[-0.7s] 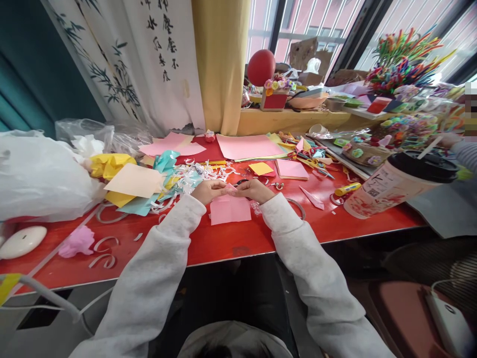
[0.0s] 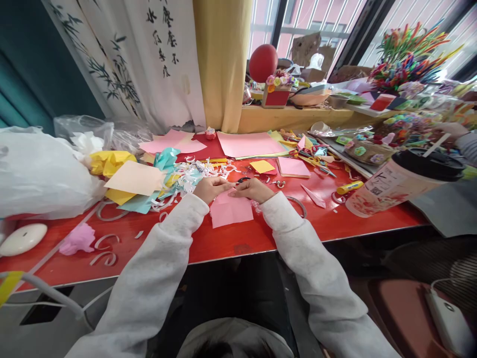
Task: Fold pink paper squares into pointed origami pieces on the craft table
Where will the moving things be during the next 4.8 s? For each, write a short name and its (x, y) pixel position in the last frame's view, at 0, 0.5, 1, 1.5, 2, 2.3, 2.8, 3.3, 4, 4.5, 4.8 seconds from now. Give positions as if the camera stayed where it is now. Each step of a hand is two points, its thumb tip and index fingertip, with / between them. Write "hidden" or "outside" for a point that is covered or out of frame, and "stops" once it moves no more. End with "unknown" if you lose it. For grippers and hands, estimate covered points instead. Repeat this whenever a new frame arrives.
pink origami paper: (231, 208) (227, 209) (214, 194) (229, 186) (230, 181) (226, 187) (226, 191) (226, 193) (229, 193) (228, 196) (227, 197)
left hand: (233, 185)/(230, 187) (231, 188)/(230, 189) (215, 173)/(213, 177) (225, 175)/(225, 172) (188, 155)/(167, 141) (225, 178)/(223, 176) (227, 178)/(229, 173) (228, 179)/(229, 174) (226, 181)/(229, 175) (230, 184)/(235, 178) (232, 186)/(234, 180)
right hand: (231, 196)/(240, 198) (228, 194)/(243, 199) (234, 202)/(233, 201) (235, 180)/(237, 187) (239, 178)/(238, 175) (236, 181)/(237, 175) (237, 182)/(232, 177) stops

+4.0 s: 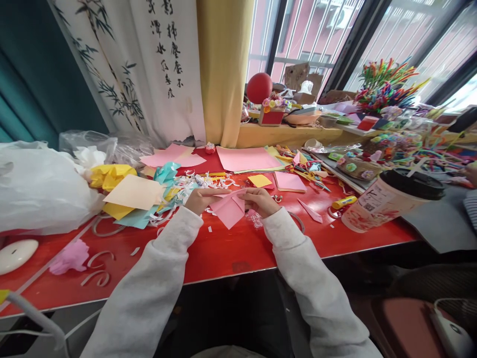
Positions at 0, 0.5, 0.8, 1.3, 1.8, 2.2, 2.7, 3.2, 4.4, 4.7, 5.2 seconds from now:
pink origami paper: (229, 209) (228, 211) (227, 212) (226, 217) (229, 213) (232, 213) (234, 214) (236, 215) (235, 215) (236, 217) (235, 220)
left hand: (226, 197)/(229, 190) (230, 200)/(234, 194) (232, 202)/(233, 196) (230, 201)/(233, 197) (232, 203)/(231, 194) (234, 205)/(234, 196) (236, 207)/(236, 199) (237, 207)/(239, 202) (235, 205)/(234, 201) (237, 208)/(235, 204) (237, 206)/(234, 205)
right hand: (239, 197)/(237, 196) (239, 197)/(236, 195) (238, 199)/(234, 195) (238, 201)/(233, 195) (239, 196)/(237, 196) (240, 190)/(241, 198) (242, 188)/(244, 199) (241, 190)/(243, 200) (238, 206)/(240, 207) (237, 204)/(247, 207) (236, 202)/(235, 207)

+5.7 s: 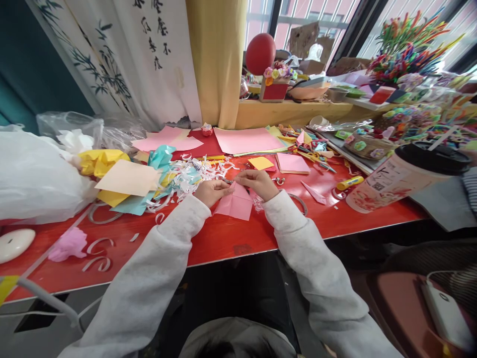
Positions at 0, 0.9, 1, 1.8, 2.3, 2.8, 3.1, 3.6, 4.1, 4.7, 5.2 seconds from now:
pink origami paper: (236, 202) (234, 201) (234, 201) (237, 196) (238, 196) (238, 199) (239, 202) (241, 197) (241, 198) (229, 158) (235, 161)
left hand: (237, 191)/(233, 191) (234, 191)/(233, 187) (234, 191)/(234, 188) (236, 194)/(232, 194) (237, 191)/(233, 193) (237, 196)/(234, 195) (237, 198)/(235, 196) (238, 197)/(236, 196) (234, 186)/(230, 183) (212, 166)/(206, 169) (226, 173)/(221, 167)
right hand: (236, 180)/(235, 182) (234, 192)/(236, 190) (235, 186)/(240, 189) (236, 189)/(238, 189) (239, 191)/(235, 184) (239, 194)/(237, 188) (236, 182)/(239, 186) (242, 174)/(242, 181) (233, 182)/(229, 176) (251, 159)/(232, 169) (233, 171)/(234, 180)

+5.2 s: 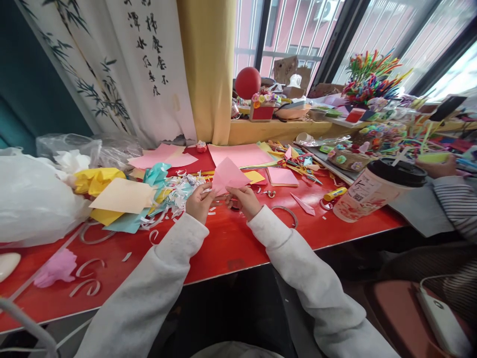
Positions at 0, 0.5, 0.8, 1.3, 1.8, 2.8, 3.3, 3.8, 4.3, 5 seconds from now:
pink origami paper: (227, 178) (231, 184) (235, 183) (236, 184) (239, 182) (235, 181) (221, 183) (220, 182) (215, 187) (212, 193)
left hand: (219, 190)/(215, 184) (215, 192)/(216, 183) (223, 197)/(223, 183) (222, 193)/(223, 191) (222, 191)/(222, 198) (224, 195)/(223, 202) (220, 193)/(219, 194) (221, 193)/(216, 197) (223, 197)/(217, 201) (219, 197)/(218, 196)
right hand: (226, 188)/(227, 196) (224, 192)/(223, 196) (225, 190)/(226, 195) (227, 188)/(226, 194) (228, 188)/(228, 194) (227, 190)/(227, 194) (222, 195)/(225, 198) (219, 200)/(223, 205) (216, 210)/(220, 214) (218, 217)/(217, 224)

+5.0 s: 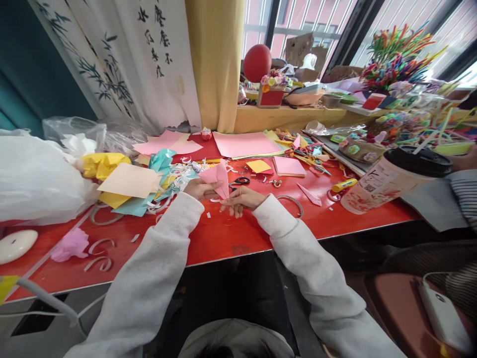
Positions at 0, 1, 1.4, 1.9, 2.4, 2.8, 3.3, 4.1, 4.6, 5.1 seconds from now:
pink origami paper: (217, 179) (213, 180) (217, 193) (221, 189) (228, 190) (235, 183) (238, 179) (234, 179) stops
left hand: (224, 184)/(222, 183) (225, 181)/(226, 181) (178, 159)/(180, 156) (223, 186)/(220, 186) (227, 190)/(222, 180) (224, 196)/(233, 191) (226, 198)/(235, 190) (231, 190)/(229, 191) stops
right hand: (222, 203)/(221, 211) (223, 202)/(221, 212) (230, 214)/(232, 223) (231, 184)/(233, 189) (229, 190)/(238, 193) (235, 182)/(233, 182) (238, 178)/(235, 179) (232, 183)/(235, 186) stops

